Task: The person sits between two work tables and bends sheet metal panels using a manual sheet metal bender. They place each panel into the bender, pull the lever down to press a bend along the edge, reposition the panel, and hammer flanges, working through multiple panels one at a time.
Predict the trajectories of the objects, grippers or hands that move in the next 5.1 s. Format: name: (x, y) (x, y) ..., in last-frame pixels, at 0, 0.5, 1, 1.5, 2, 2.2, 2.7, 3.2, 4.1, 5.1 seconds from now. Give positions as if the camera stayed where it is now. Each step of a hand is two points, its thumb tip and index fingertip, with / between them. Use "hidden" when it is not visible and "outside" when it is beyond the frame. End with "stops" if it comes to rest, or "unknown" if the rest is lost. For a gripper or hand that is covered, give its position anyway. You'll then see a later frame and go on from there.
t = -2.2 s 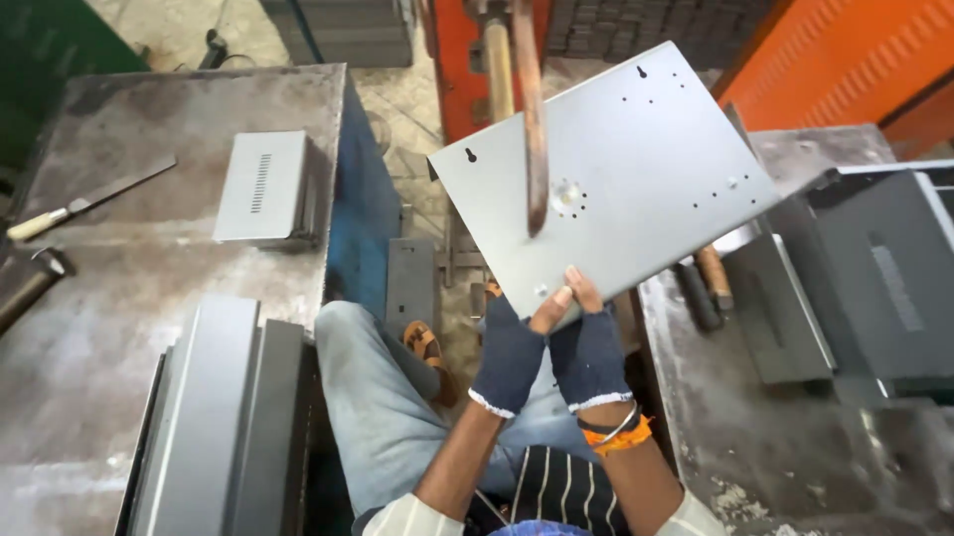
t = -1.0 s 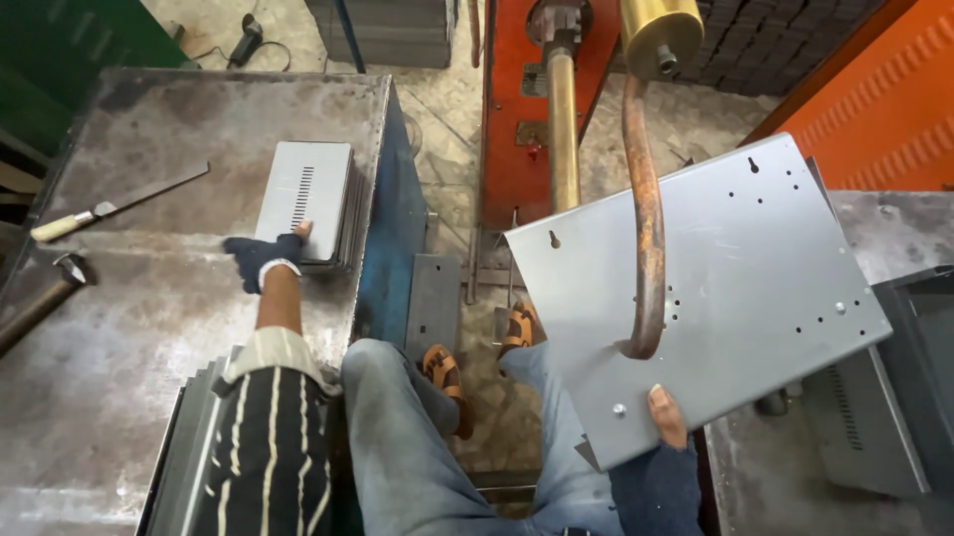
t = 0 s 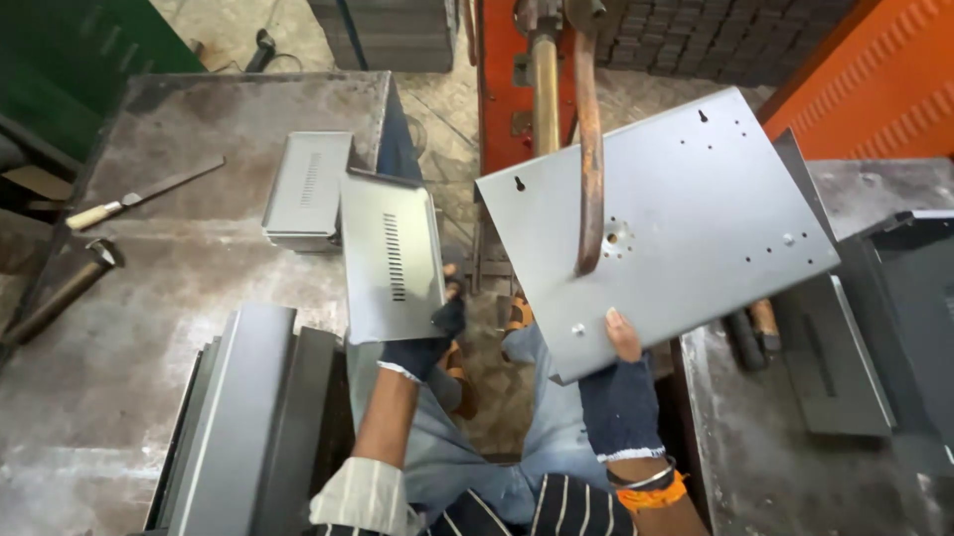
large grey folded metal panel with keyholes: (656, 231) (665, 230) (661, 234) (658, 233) (651, 218) (664, 196) (673, 163) (678, 158) (668, 217) (670, 173)
small grey vented metal plate: (392, 256) (428, 289) (505, 310) (515, 294) (518, 274) (529, 243) (542, 197) (543, 185) hidden (631, 301)
left hand: (409, 277)/(444, 268) (446, 324)/(469, 313) (484, 298)/(516, 315) (491, 273)/(524, 278) (554, 330)/(503, 265) (583, 354)/(513, 244) (588, 302)/(525, 201) (588, 295)/(530, 192) (537, 314)/(493, 237) (545, 258)/(552, 232)
right hand: (619, 332)/(615, 315) (628, 332)/(618, 315) (630, 330)/(615, 314) (608, 349)/(614, 318) (634, 315)/(623, 295) (629, 296)/(623, 272) (643, 245)/(626, 233) (644, 235)/(621, 228) (651, 326)/(653, 295) (750, 245)/(722, 234)

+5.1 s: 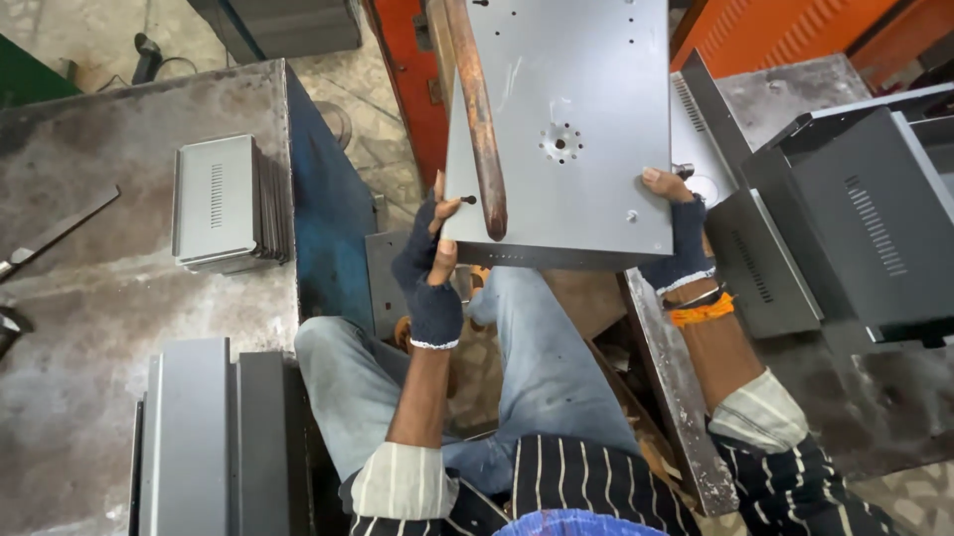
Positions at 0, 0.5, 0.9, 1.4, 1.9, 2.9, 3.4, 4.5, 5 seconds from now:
large grey folded metal panel with keyholes: (560, 119) (565, 124) (565, 108) (564, 118) (506, 127) (544, 131) (548, 257) (639, 180) (621, 158)
small grey vented metal plate: (549, 258) (557, 263) (584, 244) (580, 254) (510, 262) (525, 261) (468, 263) (481, 240) (477, 224)
left hand: (449, 233)/(456, 204) (453, 244)/(457, 215) (471, 251)/(463, 213) (471, 259)/(456, 213) (415, 266)/(409, 239) (449, 251)/(412, 225) (474, 219)/(434, 180) (500, 261)/(466, 200) (487, 220)/(459, 163)
right hand: (653, 176)/(628, 171) (656, 181)/(631, 160) (667, 143)/(630, 140) (662, 155)/(624, 154) (605, 171)/(581, 168) (619, 204)/(584, 187) (528, 182)/(533, 162) (535, 178)/(567, 183) (522, 136)/(556, 150)

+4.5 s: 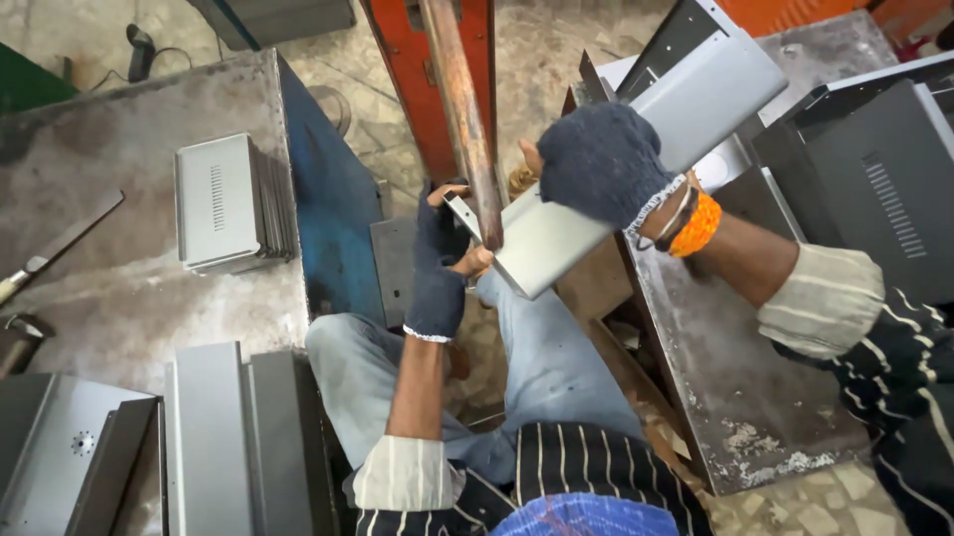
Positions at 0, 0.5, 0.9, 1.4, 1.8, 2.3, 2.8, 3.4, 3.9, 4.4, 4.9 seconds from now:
large grey folded metal panel with keyholes: (634, 164) (613, 141) (608, 147) (586, 304) (427, 392) (325, 206) (323, 207) (326, 201) (336, 175) (335, 158) (338, 230)
small grey vented metal plate: (474, 231) (470, 214) (476, 230) (458, 317) (555, 322) (514, 216) (511, 201) (512, 204) (513, 178) (510, 172) (517, 237)
left hand: (494, 251)/(458, 190) (479, 210)/(450, 151) (414, 204)/(462, 167) (363, 308)/(390, 274) (404, 281)/(416, 303) (437, 163)/(411, 182) (422, 162)/(401, 181) (427, 168)/(409, 174) (432, 137)/(416, 136) (433, 134)/(417, 130) (438, 190)/(420, 193)
right hand: (527, 165)/(561, 169) (513, 121)/(548, 134) (518, 133)/(552, 145) (558, 223)/(570, 254) (617, 253)/(588, 248) (504, 257)/(532, 158) (494, 246)/(509, 167) (494, 244)/(517, 163) (512, 186)/(518, 128) (507, 180)/(509, 139) (508, 253)/(535, 184)

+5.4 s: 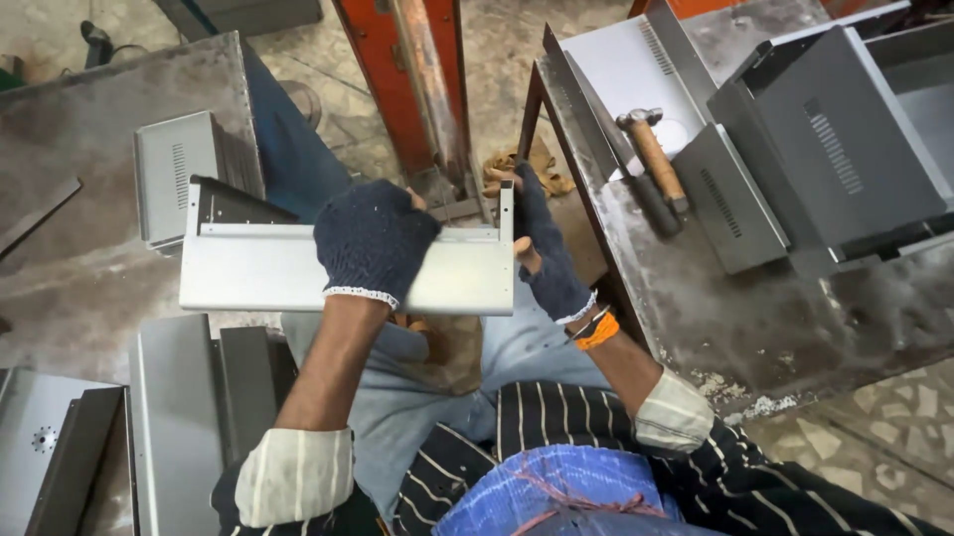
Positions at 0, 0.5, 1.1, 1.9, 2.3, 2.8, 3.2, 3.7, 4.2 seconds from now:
large grey folded metal panel with keyholes: (346, 265) (489, 319) outside (953, 82) (830, 33) stops
small grey vented metal plate: (507, 231) (666, 269) outside hidden hidden hidden hidden hidden hidden
large grey folded metal panel with keyholes: (176, 417) (176, 417) (176, 417) (176, 417) (176, 417) (146, 436) outside hidden (649, 117)
left hand: (428, 210)/(410, 216) (585, 239)/(550, 284) (786, 249)/(863, 215) (653, 252)/(660, 218) (413, 252)/(409, 233) (238, 410)/(109, 428) (193, 415)/(109, 378) (224, 277)/(133, 318) (594, 230)/(586, 231)
right hand: (522, 239)/(524, 163) (642, 164)/(628, 213) outside outside (482, 302)/(468, 279) (317, 361)/(291, 340) (222, 367)/(108, 344) (347, 240)/(386, 105) (595, 221)/(582, 211)

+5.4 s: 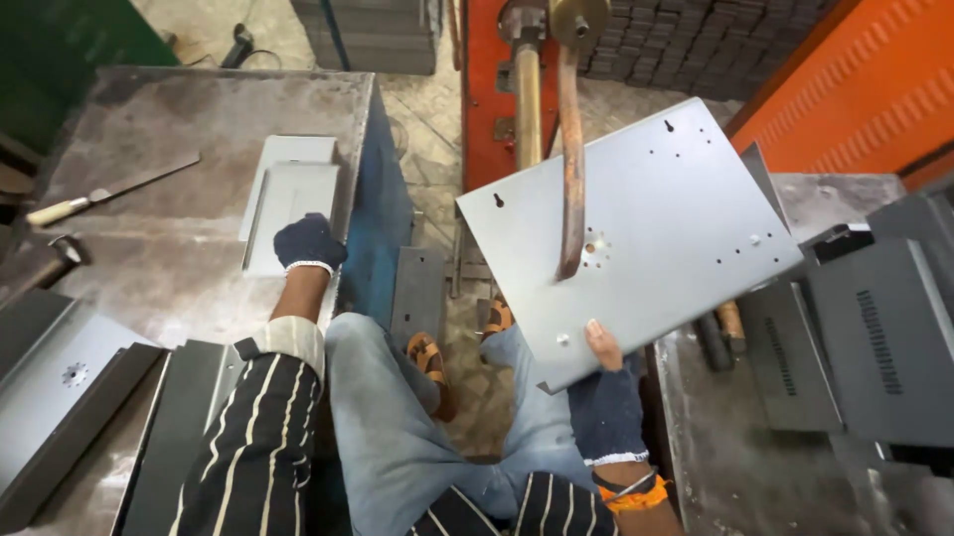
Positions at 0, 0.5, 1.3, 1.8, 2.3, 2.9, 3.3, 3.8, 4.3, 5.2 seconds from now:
large grey folded metal panel with keyholes: (629, 238) (635, 240) (651, 244) (634, 254) (634, 253) (637, 254) (641, 244) (658, 198) (653, 170) (637, 209)
small grey vented metal plate: (292, 213) (335, 236) (462, 304) (488, 309) (494, 314) (498, 311) (503, 292) (520, 229) (519, 190) hidden
left hand: (337, 243)/(314, 215) (348, 259)/(363, 246) (465, 316)/(490, 330) (466, 301)/(498, 312) (478, 298)/(514, 288) (473, 294)/(508, 290) (497, 301)/(503, 278) (569, 333)/(498, 229) (565, 304)/(500, 200) (540, 312)/(495, 238)
right hand: (576, 365)/(587, 334) (602, 344)/(596, 322) (604, 340)/(608, 325) (585, 377)/(589, 339) (603, 343)/(600, 324) (609, 342)/(600, 324) (610, 331)/(604, 313) (621, 273)/(610, 257) (617, 242)/(600, 235) (611, 295)/(614, 266)

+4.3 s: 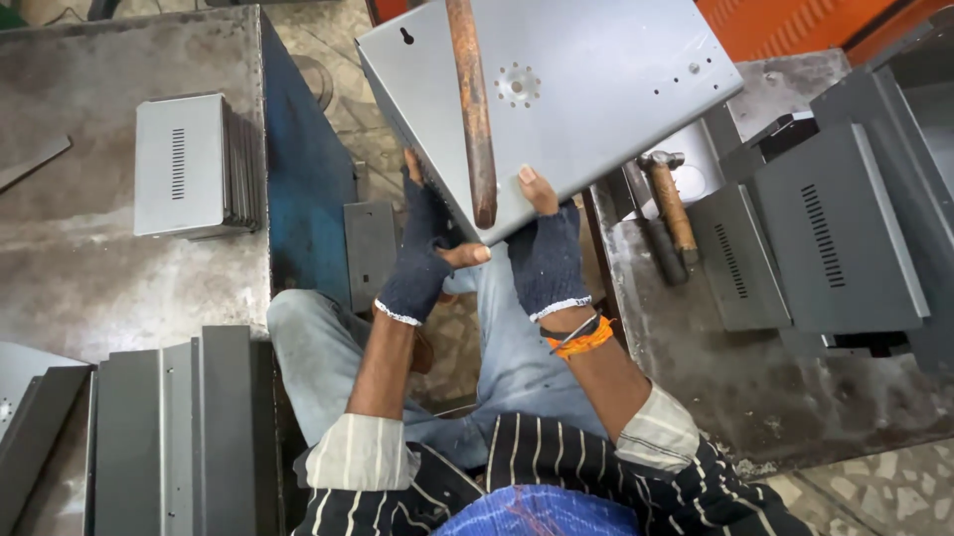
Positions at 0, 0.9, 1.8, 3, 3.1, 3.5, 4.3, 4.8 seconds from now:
large grey folded metal panel with keyholes: (549, 92) (538, 134) (549, 124) (556, 114) (558, 116) (558, 111) (562, 101) (532, 112)
small grey vented metal plate: (410, 137) hidden (531, 267) (544, 259) (544, 261) (538, 257) (578, 241) (531, 257)
left hand: (489, 256)/(405, 150) (464, 269)/(411, 193) (421, 235)/(438, 210) (437, 241)/(446, 212) (435, 241)/(444, 210) (431, 235)/(444, 209) (462, 251)/(460, 214) (429, 257)/(404, 210)
right hand: (532, 181)/(517, 174) (531, 241)/(534, 208) (633, 190)/(621, 174) (652, 178)/(640, 174) (651, 183)/(639, 178) (653, 187)/(633, 168) (673, 142)/(630, 128) (634, 168)/(602, 153)

